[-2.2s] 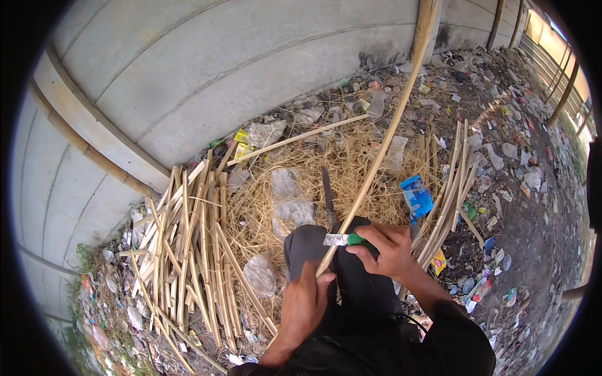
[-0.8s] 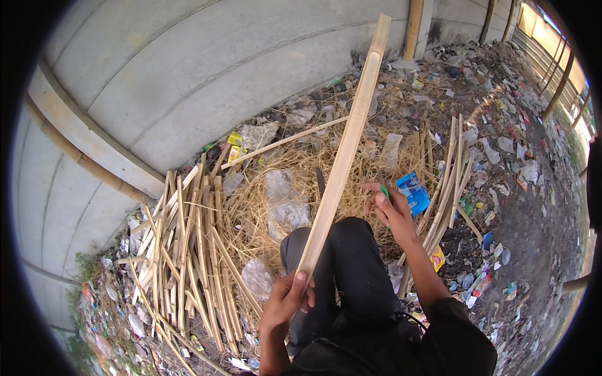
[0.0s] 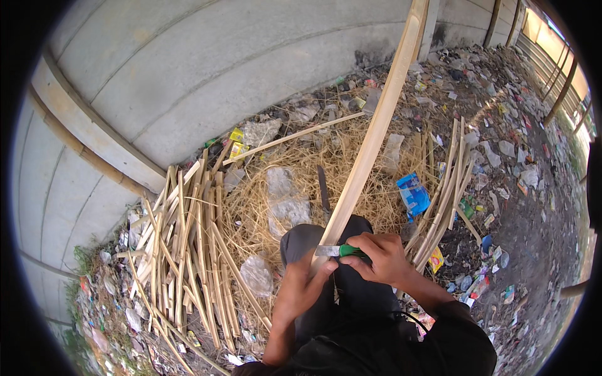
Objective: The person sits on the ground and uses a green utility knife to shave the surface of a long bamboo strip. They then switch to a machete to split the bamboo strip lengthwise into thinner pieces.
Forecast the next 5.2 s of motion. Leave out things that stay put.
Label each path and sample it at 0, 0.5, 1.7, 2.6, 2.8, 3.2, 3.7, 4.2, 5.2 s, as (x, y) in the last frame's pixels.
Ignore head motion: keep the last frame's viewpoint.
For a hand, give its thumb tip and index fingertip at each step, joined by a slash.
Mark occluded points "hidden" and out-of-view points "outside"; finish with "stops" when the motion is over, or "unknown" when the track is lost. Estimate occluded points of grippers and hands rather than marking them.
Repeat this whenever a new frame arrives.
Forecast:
long bamboo strip: (369, 152) (370, 152) (369, 212) (376, 158) (376, 161) (369, 184) (369, 217) (359, 209) (372, 173)
green utility knife: (346, 250) (342, 246) (443, 143) (343, 251) (361, 226) (380, 197) (443, 137) (401, 172) (369, 239)
left hand: (333, 263)/(328, 258) (328, 259)/(324, 266) (313, 298)/(306, 305) (335, 270)/(318, 267) (330, 276)/(314, 273) (321, 284)/(307, 285) (306, 308)/(294, 307) (287, 308)/(283, 314) (335, 265)/(339, 272)
right hand: (341, 260)/(350, 245) (337, 256)/(346, 242) (443, 138)/(441, 141) (337, 260)/(345, 247) (351, 234)/(363, 222) (371, 204)/(380, 194) (441, 131)/(441, 132) (391, 166)/(383, 172) (358, 251)/(371, 230)

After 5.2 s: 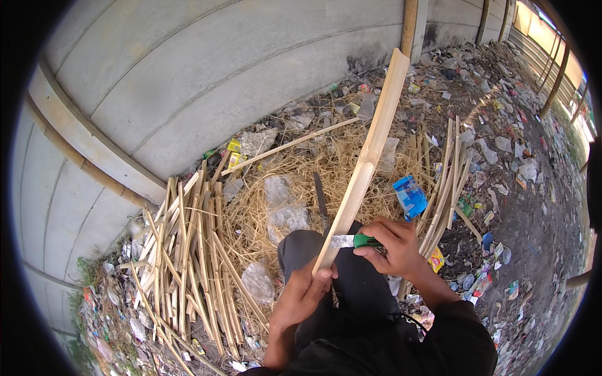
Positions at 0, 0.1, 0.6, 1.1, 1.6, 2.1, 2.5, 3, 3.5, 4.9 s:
long bamboo strip: (362, 177) (363, 174) (361, 179) (360, 191) (354, 223) (355, 196) (360, 198) (355, 218) (347, 216) (345, 227)
green utility knife: (361, 241) (353, 247) (343, 250) (351, 241) (424, 174) (341, 250) (346, 246) (377, 203) (368, 201) (384, 214)
left hand: (329, 267)/(334, 274) (329, 266)/(335, 273) (328, 259)/(330, 278) (328, 264)/(328, 282) (323, 283)/(319, 304) (327, 265)/(325, 271) (325, 270)/(322, 272) (321, 282)/(317, 288) (314, 283)/(312, 286) (329, 256)/(330, 268)
right hand: (351, 252)/(363, 232) (347, 258)/(358, 239) (338, 260)/(348, 242) (345, 250)/(358, 233) (410, 177)/(418, 172) (335, 259)/(346, 244) (339, 256)/(350, 240) (367, 211)/(380, 198) (363, 202)/(375, 192) (372, 220)/(377, 208)

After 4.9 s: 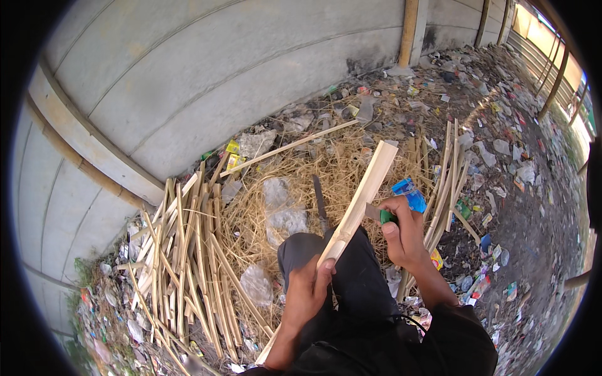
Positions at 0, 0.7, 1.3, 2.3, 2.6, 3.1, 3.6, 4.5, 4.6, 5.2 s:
long bamboo strip: (346, 230) (346, 224) (340, 255) (334, 246) (329, 264) (337, 234) (334, 245) (335, 234) (335, 234) (335, 229)
green utility knife: (386, 217) (359, 229) (423, 155) (362, 217) (427, 160) (344, 244) (368, 208) (348, 243) (347, 243) (348, 238)
left hand: (330, 260)/(330, 271) (329, 265)/(327, 271) (320, 283)/(318, 289) (320, 278)/(311, 286) (315, 291)/(308, 296) (322, 271)/(314, 276) (320, 279)/(311, 285) (320, 272)/(320, 285) (319, 273)/(319, 285) (314, 274)/(313, 282)
right hand: (373, 223)/(378, 212) (353, 241)/(362, 226) (409, 169)/(417, 165) (360, 220)/(369, 209) (416, 164)/(419, 164) (339, 254)/(346, 243) (369, 207)/(377, 199) (346, 252)/(355, 242) (345, 252)/(354, 241) (346, 244)/(355, 233)

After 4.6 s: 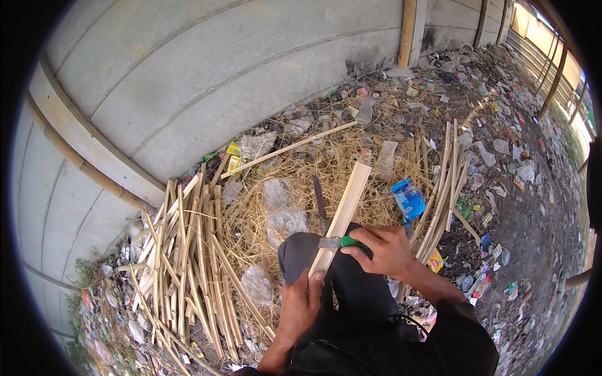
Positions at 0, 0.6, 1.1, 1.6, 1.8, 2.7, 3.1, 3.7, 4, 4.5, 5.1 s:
long bamboo strip: (335, 233) (335, 228) (330, 251) (331, 251) (335, 262) (331, 248) (325, 258) (332, 246) (329, 262) (322, 240) (341, 241)
green utility knife: (347, 242) (348, 236) (361, 222) (360, 215) (393, 176) (349, 238) (402, 186) (348, 237) (437, 168) (385, 206) (379, 219)
left hand: (319, 271)/(319, 283) (314, 273)/(313, 280) (314, 282)/(313, 289) (316, 282)/(314, 288) (316, 290)/(315, 296) (318, 279)/(314, 284) (313, 287)/(311, 291) (319, 277)/(311, 280) (316, 290)/(311, 296) (314, 262)/(319, 277) (328, 262)/(328, 276)
right hand: (345, 250)/(354, 240) (346, 242)/(355, 232) (358, 226)/(367, 215) (357, 219)/(365, 210) (388, 180)/(395, 176) (347, 245)/(355, 235) (396, 190)/(400, 187) (348, 238)/(355, 229) (425, 164)/(424, 167) (374, 204)/(362, 201) (359, 220)/(358, 229)

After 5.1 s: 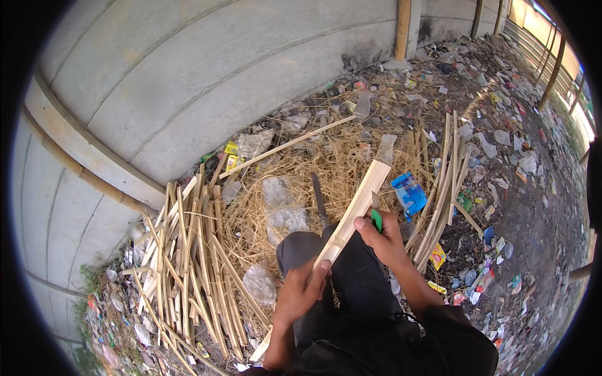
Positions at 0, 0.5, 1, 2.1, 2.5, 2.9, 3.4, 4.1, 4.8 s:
green utility knife: (376, 218) (382, 219) (368, 236) (357, 229) (410, 177) (345, 246) (381, 191) (350, 244) (385, 196)
left hand: (325, 262)/(326, 276) (326, 268)/(324, 268) (320, 268)/(320, 270) (321, 273)/(316, 279) (322, 281)/(316, 284) (323, 270)/(314, 274) (320, 278)/(310, 284) (318, 277)/(318, 265) (320, 287)/(319, 276)
right hand: (356, 219)/(355, 228) (350, 227)/(353, 223) (361, 241)/(367, 224) (351, 240)/(363, 223) (400, 184)/(409, 176) (342, 254)/(351, 238) (378, 198)/(385, 190) (345, 254)/(353, 238) (381, 202)/(389, 192)

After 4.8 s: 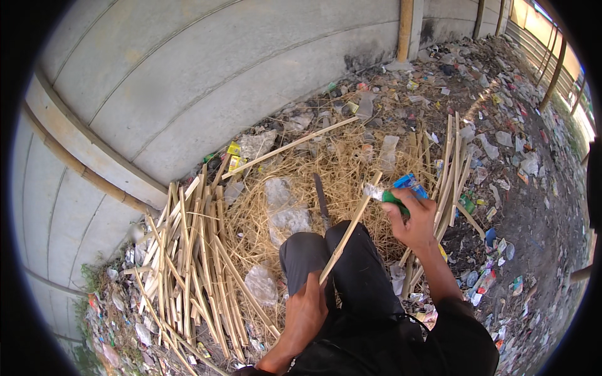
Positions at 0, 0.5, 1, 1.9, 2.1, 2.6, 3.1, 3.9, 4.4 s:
long bamboo strip: (340, 248) (347, 232) (340, 248) (318, 239) (309, 224) (321, 225) (337, 228) (336, 243) (339, 250)
green utility knife: (388, 196) (358, 243) (386, 201) (393, 206) (378, 220) (366, 233) (354, 241) (391, 192) (389, 194)
left hand: (322, 287)/(322, 276) (322, 281)/(323, 270) (322, 286)/(321, 276) (311, 271)/(318, 273) (311, 259)/(316, 259) (316, 253)/(322, 269) (327, 266)/(326, 274) (325, 278)/(323, 289) (329, 281)/(323, 296)
right hand: (384, 203)/(392, 193) (353, 251)/(361, 237) (379, 206)/(386, 198) (393, 193)/(384, 197) (380, 207)/(367, 214) (360, 239)/(361, 230) (350, 251)/(357, 233) (384, 200)/(392, 188) (382, 205)/(390, 192)

